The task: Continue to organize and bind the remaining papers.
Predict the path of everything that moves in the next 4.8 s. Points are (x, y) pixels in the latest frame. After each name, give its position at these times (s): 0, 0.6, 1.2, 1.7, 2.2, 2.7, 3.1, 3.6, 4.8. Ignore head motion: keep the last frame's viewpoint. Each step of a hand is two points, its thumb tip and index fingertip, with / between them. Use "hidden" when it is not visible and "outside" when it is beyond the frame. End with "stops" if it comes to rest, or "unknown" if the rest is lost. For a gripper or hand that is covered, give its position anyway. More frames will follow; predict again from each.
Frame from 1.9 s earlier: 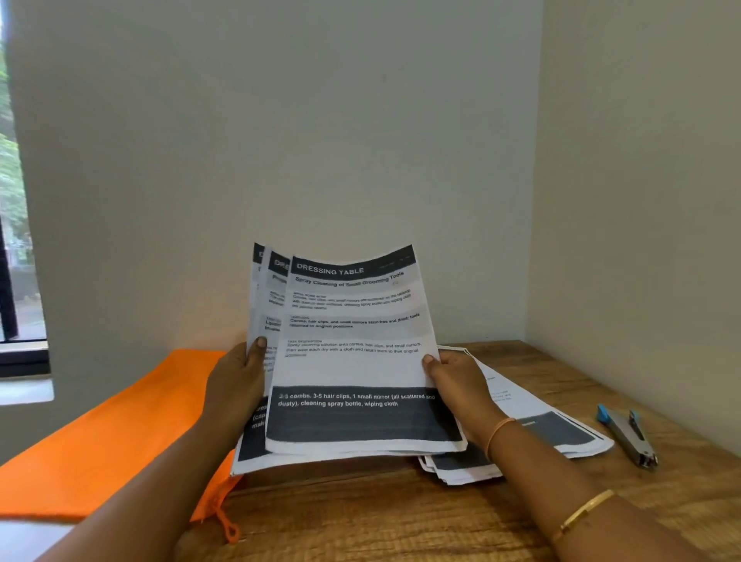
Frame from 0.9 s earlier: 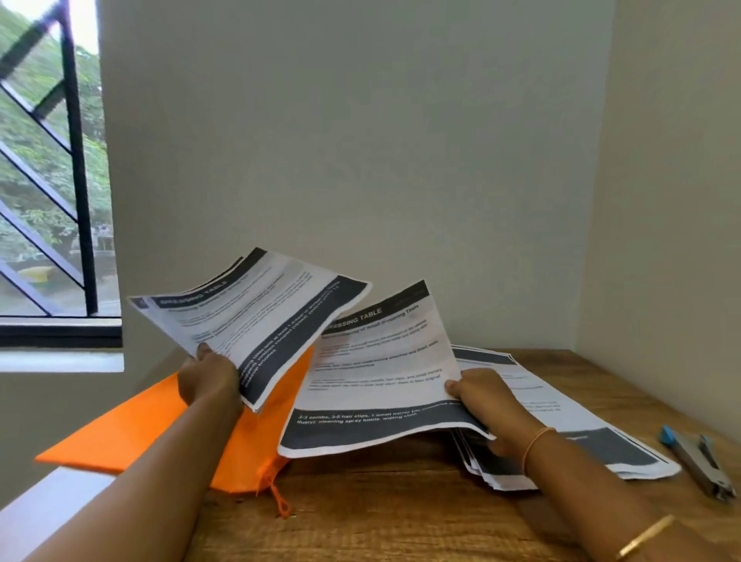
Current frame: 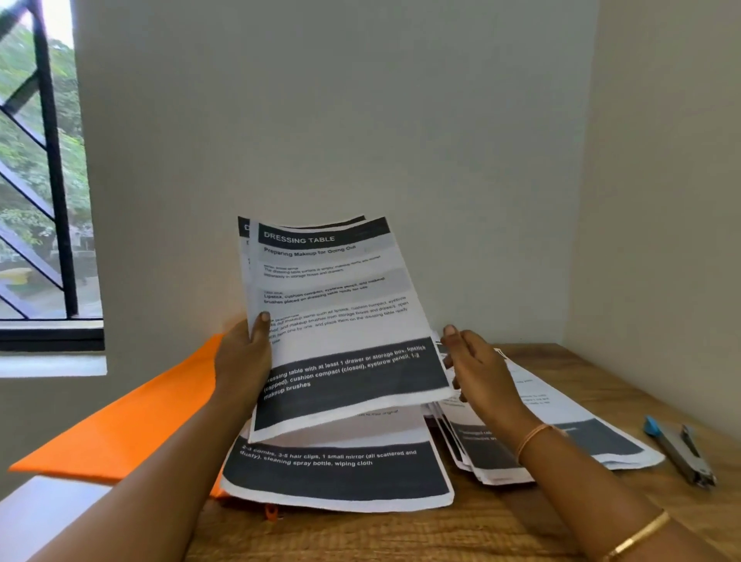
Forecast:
printed sheet "Preparing Makeup for Going Out": (338, 322) (354, 326) (400, 341) (443, 353) (428, 345) (349, 412) (236, 466) stops
printed sheet "Nail Polish Swatch Coloring": hidden hidden (284, 330) (229, 314) (239, 312) (292, 310) (329, 320) (350, 322) (425, 323)
printed sheet "Dressing Table Mirror Cleaning": (244, 249) (266, 234) (213, 254) (202, 256) (191, 257) (179, 258) (229, 234) (253, 238) (132, 294)
left hand: (260, 310)/(273, 327) (281, 305)/(289, 325) (241, 318)/(245, 326) (191, 355)/(193, 369) (204, 349)/(206, 362) (224, 320)/(220, 328) (254, 309)/(259, 318) (273, 307)/(276, 316) (196, 336)/(191, 354)
right hand: (447, 322)/(438, 350) (433, 344)/(437, 365) (490, 339)/(476, 352) (525, 364)/(509, 365) (511, 370)/(493, 368) (409, 390)/(407, 371) (449, 329)/(435, 352) (420, 347)/(430, 368) (504, 357)/(494, 371)

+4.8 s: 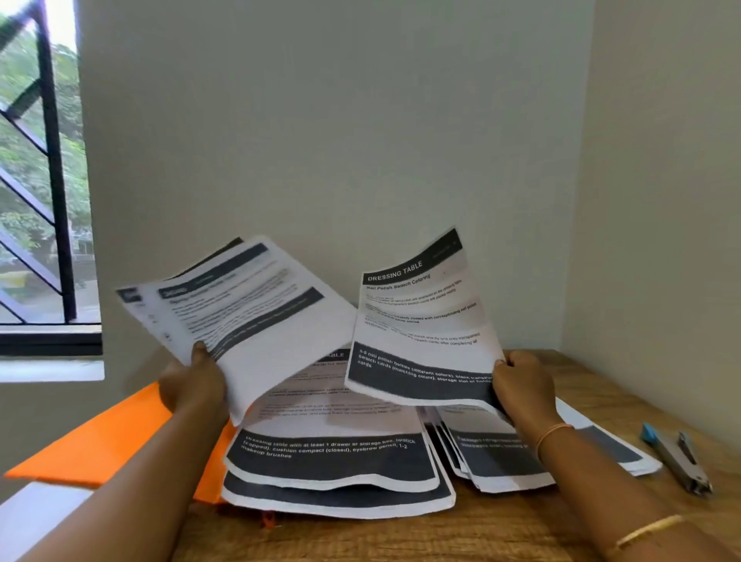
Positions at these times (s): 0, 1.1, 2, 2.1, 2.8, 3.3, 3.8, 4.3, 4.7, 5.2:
printed sheet "Nail Polish Swatch Coloring": (423, 330) (343, 479) stops
printed sheet "3646 Spray Bottle Refill Test": (249, 319) (325, 329) (352, 330) (352, 330) (364, 347) (362, 351) (368, 351) (455, 357) (490, 411) (484, 428)
printed sheet "3782 Place Eggs into Egg Rack": hidden hidden hidden hidden hidden hidden hidden (341, 351) (359, 352) (365, 354)
printed sheet "Dressing Table Mirror Cleaning": (131, 299) (234, 253) (270, 248) (269, 248) (289, 261) (289, 269) stops
left hand: (194, 342)/(189, 359) (255, 317)/(258, 327) (283, 312)/(286, 323) (281, 312)/(288, 326) (288, 321)/(295, 339) (288, 326)/(295, 343) (288, 326)/(296, 342) (286, 326)/(292, 343) (283, 326)/(290, 339) (294, 325)/(299, 339)
right hand: (502, 364)/(492, 377) (441, 364)/(437, 389) (435, 355)/(427, 368) (435, 356)/(430, 372) (430, 361)/(419, 374) (430, 367)/(420, 373) (444, 363)/(439, 377) (535, 357)/(526, 370) (536, 389)/(543, 386) (455, 337)/(451, 367)

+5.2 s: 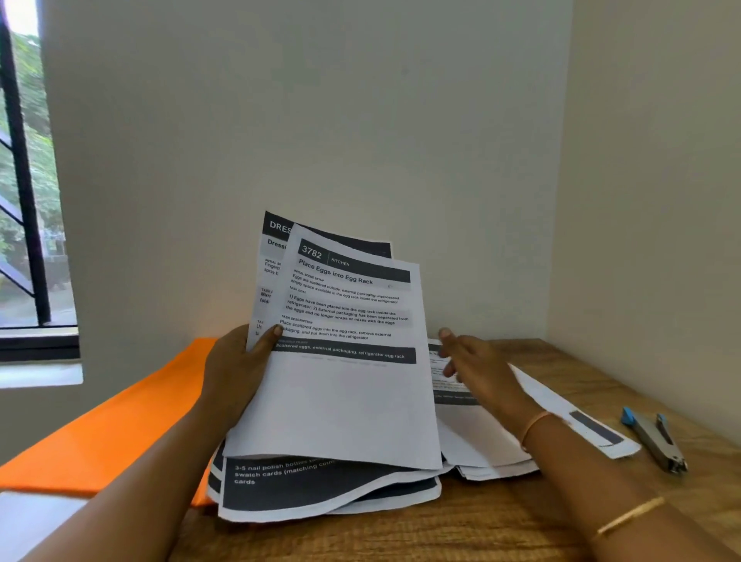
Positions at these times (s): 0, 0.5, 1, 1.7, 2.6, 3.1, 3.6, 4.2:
printed sheet "Spray Cleaning of Small Grooming Tools": (394, 496) (394, 496) (394, 496) (394, 496) (394, 496) (396, 495) (371, 470) (341, 474)
printed sheet "Preparing Makeup for Going Out": (218, 473) (218, 473) (218, 473) (218, 473) (218, 473) (295, 351) (309, 249) (273, 211)
printed sheet "Nail Polish Swatch Coloring": (313, 484) (313, 484) (313, 484) (313, 484) (324, 419) (327, 419) (319, 361) (321, 338)
printed sheet "3782 Place Eggs into Egg Rack": (344, 348) (380, 346) (479, 388) (583, 411) stops
printed sheet "Dressing Table Mirror Cleaning": (271, 267) (288, 303) (330, 318) (346, 328) (444, 381) (441, 377) (466, 378) (508, 390)
left hand: (276, 321)/(282, 335) (275, 316)/(288, 335) (265, 317)/(275, 332) (286, 322)/(294, 334) (270, 390)/(234, 373) (273, 399)/(233, 367) (254, 327)/(253, 333) (253, 305)/(246, 328)
right hand: (440, 329)/(436, 359) (443, 356)/(433, 365) (526, 371)/(529, 365) (435, 336)/(428, 348) (507, 379)/(506, 355) (423, 380)/(425, 374) (436, 366)/(452, 400) (414, 328)/(392, 347)

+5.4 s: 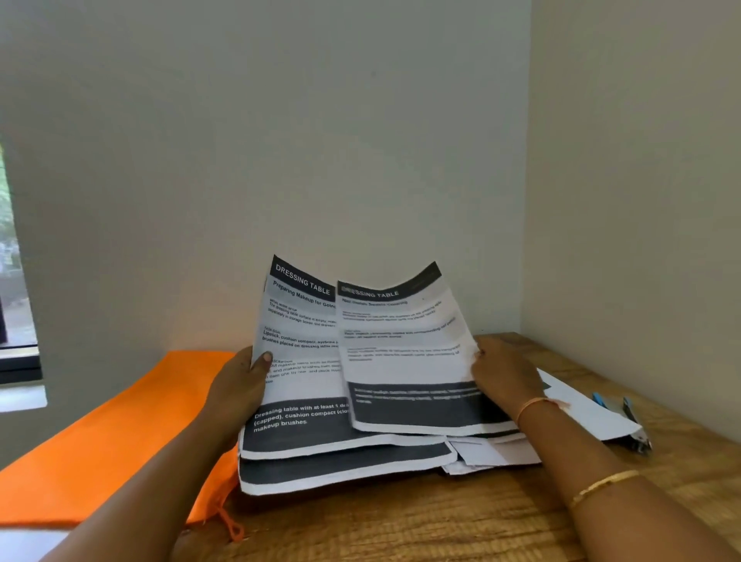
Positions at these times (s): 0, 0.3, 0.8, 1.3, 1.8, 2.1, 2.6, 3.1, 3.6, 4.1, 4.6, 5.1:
printed sheet "Spray Cleaning of Small Grooming Tools": (336, 469) (331, 441) (326, 434) (341, 481) (343, 481) (303, 382) (316, 372) (324, 368) (348, 364) (433, 384) (426, 389) (421, 371)
printed sheet "Preparing Makeup for Going Out": (307, 359) (320, 356) (317, 354) (340, 358) (342, 356) (391, 354) (457, 391) (453, 396) hidden hidden hidden hidden
printed sheet "Nail Polish Swatch Coloring": (408, 353) (462, 385) (448, 381) (463, 424) (463, 424) hidden hidden hidden hidden hidden hidden hidden
stack of printed papers: (492, 458) (492, 458) (492, 458) (492, 458) (492, 458) (492, 458) (492, 458) (492, 458) (492, 458) (492, 458) (505, 405) (509, 380)
left hand: (269, 347)/(279, 353) (255, 350)/(263, 361) (255, 352)/(260, 362) (277, 343)/(284, 347) (270, 334)/(284, 340) (264, 334)/(280, 346) (250, 335)/(263, 346) (255, 327)/(271, 336) (278, 331)/(281, 333) (355, 380)/(336, 366) (386, 375)/(387, 376) (383, 371)/(372, 349)
right hand: (481, 356)/(468, 362) (504, 384)/(511, 374) (498, 380)/(493, 379) (414, 342)/(419, 358) (411, 354)/(403, 361) (468, 351)/(456, 360) (504, 375)/(508, 363) (460, 333)/(460, 352) (413, 354)/(403, 351) (488, 367)/(491, 370) (471, 378)/(479, 364) (476, 359)/(481, 357)

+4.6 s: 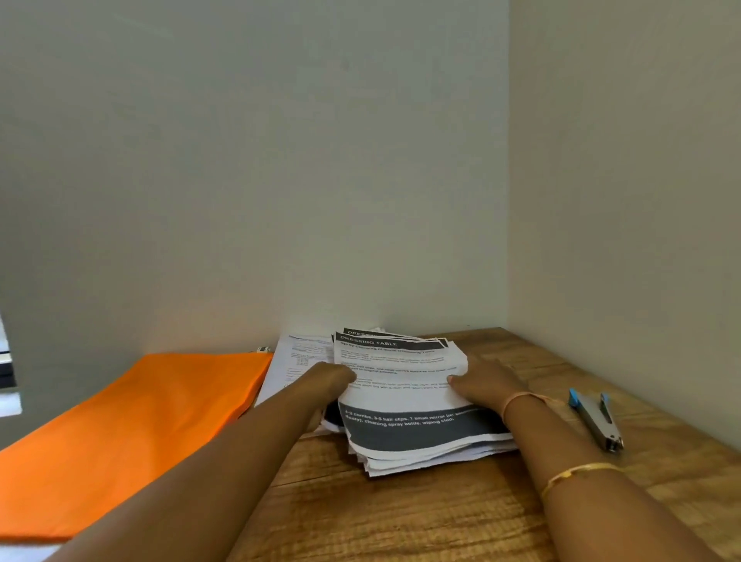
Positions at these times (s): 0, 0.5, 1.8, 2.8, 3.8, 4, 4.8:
printed sheet "Spray Cleaning of Small Grooming Tools": (403, 388) (397, 369) (350, 318) (351, 313) (342, 417) (348, 432) (349, 441)
stack of printed papers: (417, 411) (401, 385) (342, 322) (344, 318) (340, 432) (346, 443) (347, 458)
left hand: (355, 375)/(358, 376) (350, 371)/(341, 349) (301, 323)/(289, 306) (310, 336)/(306, 326) (276, 373)/(265, 336) (350, 399)/(348, 377) (345, 398)/(341, 398)
right hand: (445, 376)/(456, 362) (450, 357)/(456, 354) (412, 303)/(413, 295) (412, 315)/(412, 297) (394, 388)/(387, 377) (395, 402)/(389, 380) (372, 393)/(380, 399)

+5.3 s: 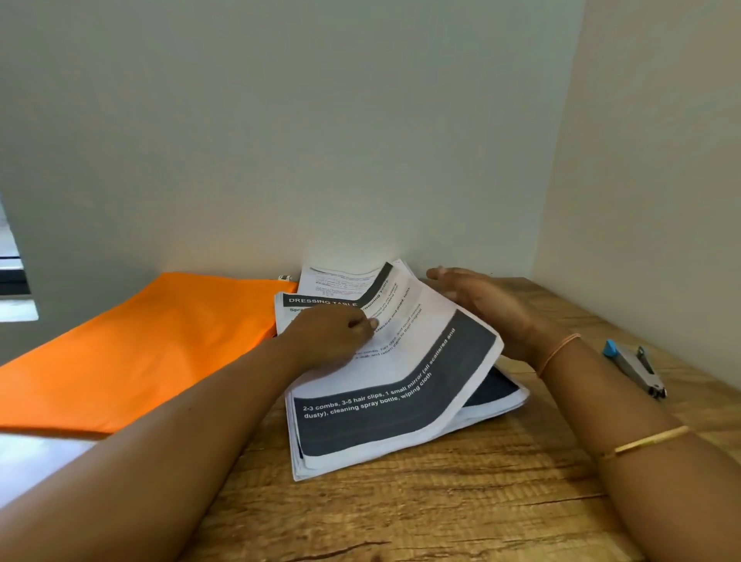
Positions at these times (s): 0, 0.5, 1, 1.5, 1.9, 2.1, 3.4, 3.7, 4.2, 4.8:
printed sheet "Spray Cleaning of Small Grooming Tools": (382, 365) (367, 368) (364, 370) (364, 371) (366, 367) (342, 430) (346, 433) (346, 424) (346, 433) (346, 434)
printed sheet "Preparing Makeup for Going Out": hidden (445, 371) (426, 351) (422, 349) (412, 331) (367, 363) (359, 367) (329, 368) hidden hidden
printed sheet "Nail Polish Swatch Coloring": hidden hidden hidden hidden (465, 380) (465, 380) (430, 344) (371, 350) (361, 362) (361, 363)
left hand: (378, 315)/(367, 339) (367, 316)/(332, 290) (360, 321)/(332, 282) (359, 322)/(349, 287) (354, 287)/(361, 312) (351, 271)/(366, 301) (358, 324)/(359, 311) (343, 267)/(362, 304) (357, 315)/(340, 309) (354, 320)/(341, 290)
right hand: (433, 273)/(416, 286) (394, 294)/(371, 304) (445, 313)/(442, 310) (448, 309)/(444, 304) (431, 272)/(411, 269) (396, 306)/(373, 303) (435, 296)/(432, 287) (383, 322)/(376, 303) (450, 306)/(439, 302) (446, 306)/(439, 302)

